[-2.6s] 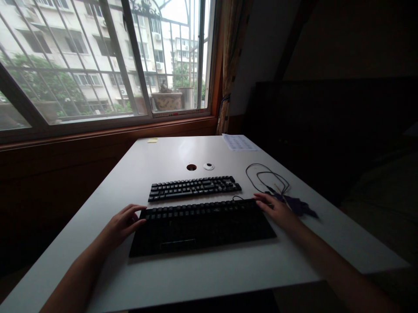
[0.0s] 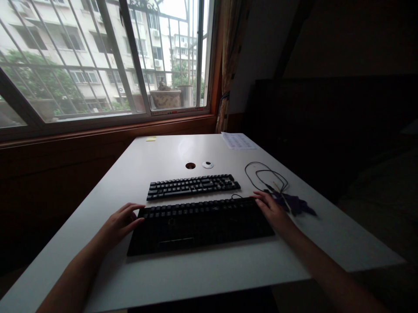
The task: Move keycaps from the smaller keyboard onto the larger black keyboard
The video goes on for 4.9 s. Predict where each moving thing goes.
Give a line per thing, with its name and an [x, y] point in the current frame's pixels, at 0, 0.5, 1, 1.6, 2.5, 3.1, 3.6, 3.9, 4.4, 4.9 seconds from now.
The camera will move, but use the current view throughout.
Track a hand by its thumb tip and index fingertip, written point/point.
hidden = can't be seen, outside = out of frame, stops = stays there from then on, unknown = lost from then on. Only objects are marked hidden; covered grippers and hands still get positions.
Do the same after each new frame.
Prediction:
right hand: [257, 201]/[253, 193] [258, 201]/[253, 194] [257, 201]/[253, 193] [258, 200]/[253, 193] [251, 202]/[252, 192] [250, 201]/[249, 192] [248, 200]/[248, 191] [252, 199]/[250, 190] [251, 199]/[250, 191] [244, 202]/[248, 190]

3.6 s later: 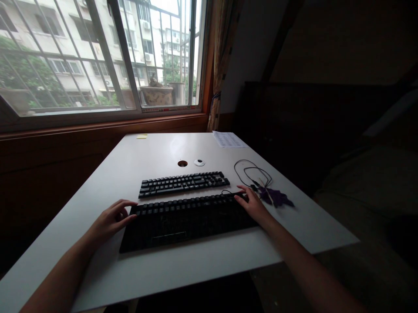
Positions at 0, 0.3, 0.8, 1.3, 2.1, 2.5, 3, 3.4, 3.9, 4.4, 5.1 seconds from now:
black keycap: [144, 182] [144, 182] [144, 182] [144, 182] [144, 182] [144, 182] [144, 182] [144, 182] [145, 181] [144, 182] [128, 198]
left hand: [134, 216]/[137, 206] [134, 217]/[136, 207] [133, 217]/[135, 208] [132, 218]/[134, 207] [132, 217]/[134, 207] [132, 218]/[135, 207] [130, 204]/[134, 199] [145, 181]/[143, 182] [147, 181]/[145, 182] [145, 183]/[144, 183] [126, 201]/[127, 199]
right hand: [237, 195]/[237, 187] [241, 194]/[239, 186] [240, 195]/[238, 187] [233, 198]/[237, 186] [242, 198]/[240, 187] [243, 197]/[243, 187] [247, 193]/[246, 188] stops

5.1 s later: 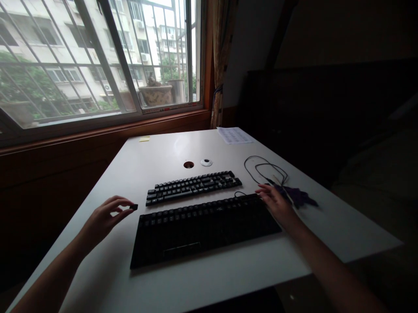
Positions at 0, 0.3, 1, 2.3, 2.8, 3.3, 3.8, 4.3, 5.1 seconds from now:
black keycap: [134, 207] [138, 229] stops
left hand: [132, 211]/[134, 207] [136, 233]/[138, 230] [139, 233]/[140, 232] [137, 235]/[140, 233] [134, 232]/[136, 224] [139, 226]/[140, 217] stops
right hand: [261, 193]/[258, 187] [260, 193]/[258, 186] [259, 194]/[256, 187] [258, 194]/[256, 188] [259, 194]/[255, 188] [243, 203]/[236, 201] [157, 239]/[148, 226] [154, 244]/[143, 231] [153, 243]/[143, 232]

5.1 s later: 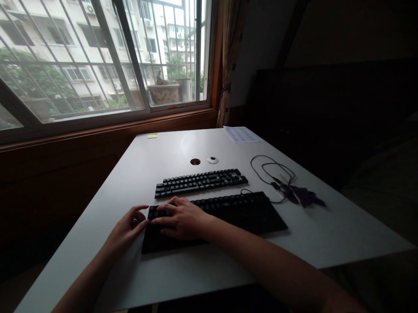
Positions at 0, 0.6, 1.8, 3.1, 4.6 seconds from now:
left hand: [149, 219]/[148, 208] [145, 216]/[147, 209] [146, 217]/[147, 210] [146, 216]/[147, 209] [166, 179]/[164, 180]
right hand: [161, 233]/[152, 222] [162, 234]/[152, 221] [167, 229]/[151, 223] [168, 229]/[150, 229] [226, 203]/[216, 197]

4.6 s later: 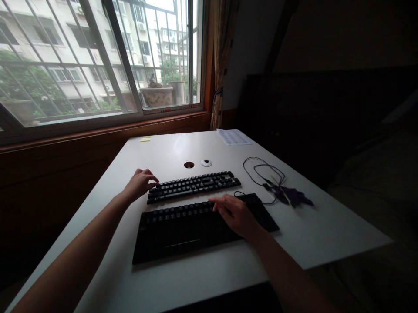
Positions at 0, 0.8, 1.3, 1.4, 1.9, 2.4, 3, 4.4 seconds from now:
black keycap: [158, 184] [158, 184] [147, 202] [146, 215] [149, 225] stops
left hand: [159, 184]/[157, 184] [159, 183]/[157, 184] [145, 207]/[144, 201] [144, 219]/[144, 214] [149, 229]/[149, 225] [149, 229]/[149, 225] [149, 229]/[150, 224] [153, 220]/[152, 211]

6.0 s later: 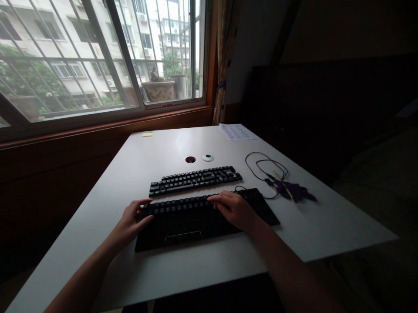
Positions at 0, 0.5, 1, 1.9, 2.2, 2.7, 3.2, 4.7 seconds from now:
left hand: [151, 214]/[151, 203] [151, 213]/[150, 201] [143, 217]/[148, 216] [149, 219]/[152, 215] [147, 220]/[155, 216] [148, 223]/[155, 219] [147, 219]/[154, 216] [139, 188]/[142, 185]

